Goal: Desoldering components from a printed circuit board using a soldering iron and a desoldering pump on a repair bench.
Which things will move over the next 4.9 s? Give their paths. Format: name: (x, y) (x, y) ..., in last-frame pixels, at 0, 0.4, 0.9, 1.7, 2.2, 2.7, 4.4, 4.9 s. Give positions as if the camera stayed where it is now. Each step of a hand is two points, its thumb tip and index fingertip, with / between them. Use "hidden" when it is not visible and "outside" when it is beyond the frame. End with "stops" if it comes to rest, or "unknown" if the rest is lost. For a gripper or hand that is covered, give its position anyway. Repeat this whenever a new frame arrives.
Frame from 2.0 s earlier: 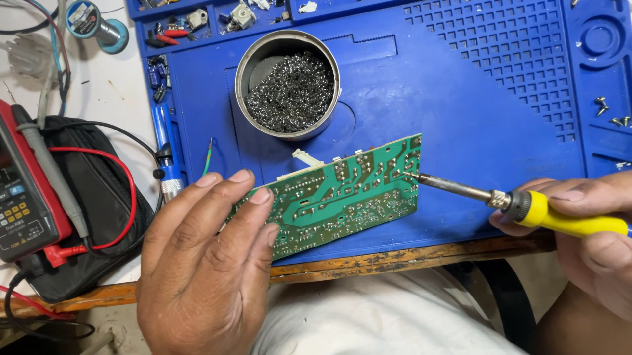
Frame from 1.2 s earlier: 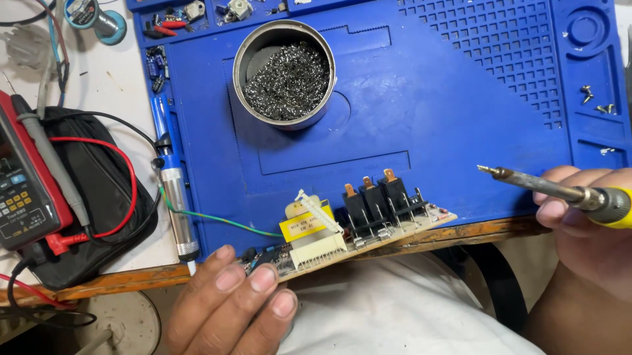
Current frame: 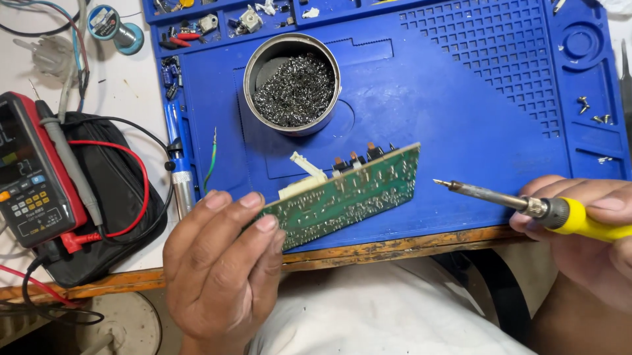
green printed circuit board: (321, 205) (312, 196) (316, 193) (319, 189) (319, 188) (320, 187) (244, 197) (244, 197)
yellow-handled soldering iron: (565, 215) (532, 201) (515, 200) (498, 197) (493, 197) (510, 191) (511, 171) (501, 186)
light blue solder wire spool: (116, 30) (116, 30) (116, 30) (116, 30) (116, 30) (116, 30) (92, 3) (386, 198)
left hand: (276, 238)/(268, 225) (277, 212)/(267, 189) (281, 207)/(271, 185) (281, 202)/(274, 185) (283, 201)/(275, 184) (284, 199)/(276, 182) (131, 25)/outside (369, 189)/(381, 167)
right hand: (629, 244)/(597, 212) (595, 230)/(563, 197) (571, 231)/(544, 194) (551, 230)/(527, 193) (539, 236)/(520, 198) (554, 225)/(537, 191) (546, 202)/(524, 170) (548, 215)/(526, 180)

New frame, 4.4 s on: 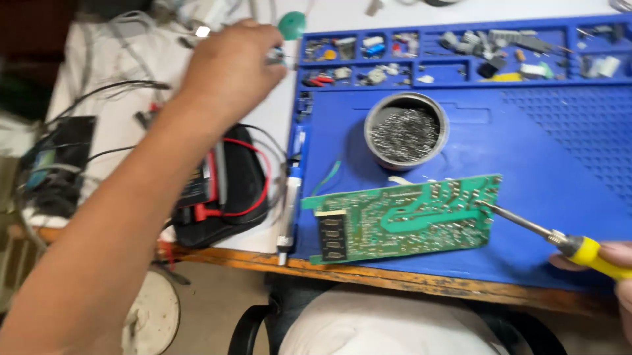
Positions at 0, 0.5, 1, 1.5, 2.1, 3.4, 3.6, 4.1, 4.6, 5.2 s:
yellow-handled soldering iron: (585, 250) (575, 260) (574, 261) stops
light blue solder wire spool: (275, 55) (465, 242) (470, 224) hidden hidden (486, 224) stops
left hand: (283, 69)/(279, 43) (457, 228)/(477, 211) (462, 212)/(482, 202) (476, 198)/(478, 207) (473, 200)/(479, 209) (478, 201)/(480, 205) (471, 204)/(479, 205) (471, 208)/(482, 202) (471, 203)/(478, 204) (467, 204)/(480, 203)
right hand: (622, 289)/(600, 253) (625, 299)/(603, 260) (624, 301)/(596, 263) (621, 301)/(594, 265) (622, 300)/(601, 265) (620, 303)/(598, 266) stops

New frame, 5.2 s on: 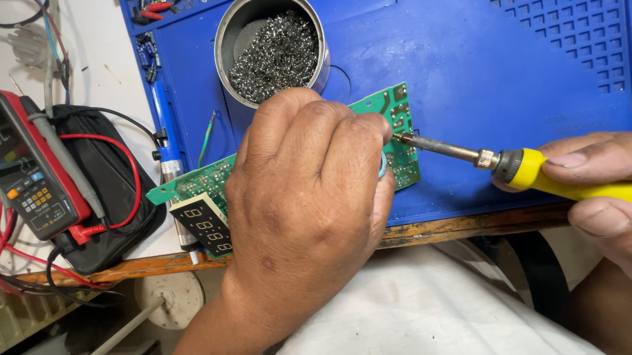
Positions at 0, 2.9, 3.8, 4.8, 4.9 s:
yellow-handled soldering iron: (525, 169) (551, 124) (527, 160) stops
light blue solder wire spool: (382, 165) (191, 76) stops
blue and silver desoldering pump: (170, 166) (264, 289) (319, 308) (371, 252) (371, 251)
left hand: (361, 145)/(372, 140) (214, 345)/(266, 289) outside/(294, 348) (385, 279)/(393, 293) (392, 299)/(387, 288)
right hand: (584, 208)/(557, 167) (592, 154)/(566, 113) (568, 194)/(543, 149) (569, 196)/(545, 154) (570, 195)/(547, 152)

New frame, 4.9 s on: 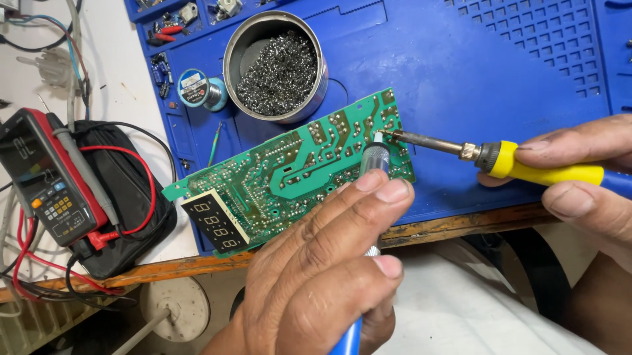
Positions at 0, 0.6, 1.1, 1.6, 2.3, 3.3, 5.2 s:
yellow-handled soldering iron: (507, 161) (525, 159) (535, 155) (538, 146) (545, 150) (536, 160) hidden
blue and silver desoldering pump: (367, 249) (174, 283) (190, 332) (171, 339) (181, 302) (180, 308) (195, 295)
left hand: (382, 286)/(378, 278) (224, 309)/(198, 230) (205, 329)/(231, 304) (166, 349)/(215, 342) (185, 311)/(209, 297) (226, 273)/(188, 252) (239, 256)/(202, 234)
right hand: (551, 193)/(529, 154) (587, 194)/(554, 150) (604, 187)/(572, 141) (604, 173)/(570, 130) (605, 183)/(574, 137) (603, 192)/(566, 146) unknown

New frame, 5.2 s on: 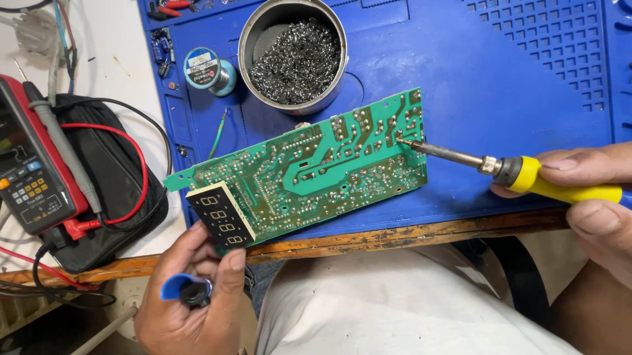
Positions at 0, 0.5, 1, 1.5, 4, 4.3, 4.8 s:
yellow-handled soldering iron: hidden hidden (512, 172) (509, 175) (545, 150) (526, 169) (518, 178)
blue and silver desoldering pump: (189, 291) (257, 303) (331, 334) (339, 259) (255, 344) (301, 327) (316, 228)
left hand: (237, 251)/(198, 226) (267, 329)/(280, 283) outside/(374, 275) (386, 256)/(378, 206) (280, 349)/(271, 317) (358, 333)/(333, 276) (358, 248)/(324, 212)

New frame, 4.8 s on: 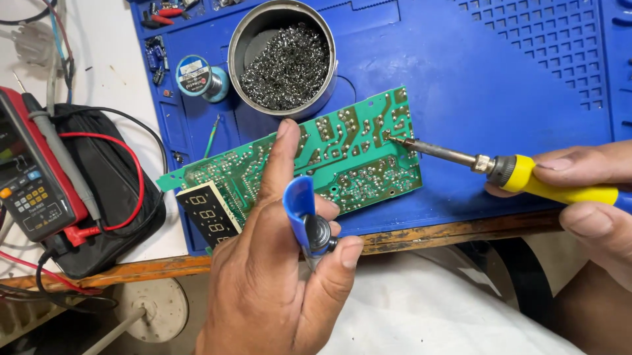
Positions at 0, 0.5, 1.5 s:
blue and silver desoldering pump: (309, 227) (295, 270) (325, 250)
left hand: (350, 247)/(317, 211) (356, 269)/(333, 229) (386, 244)/(364, 197)

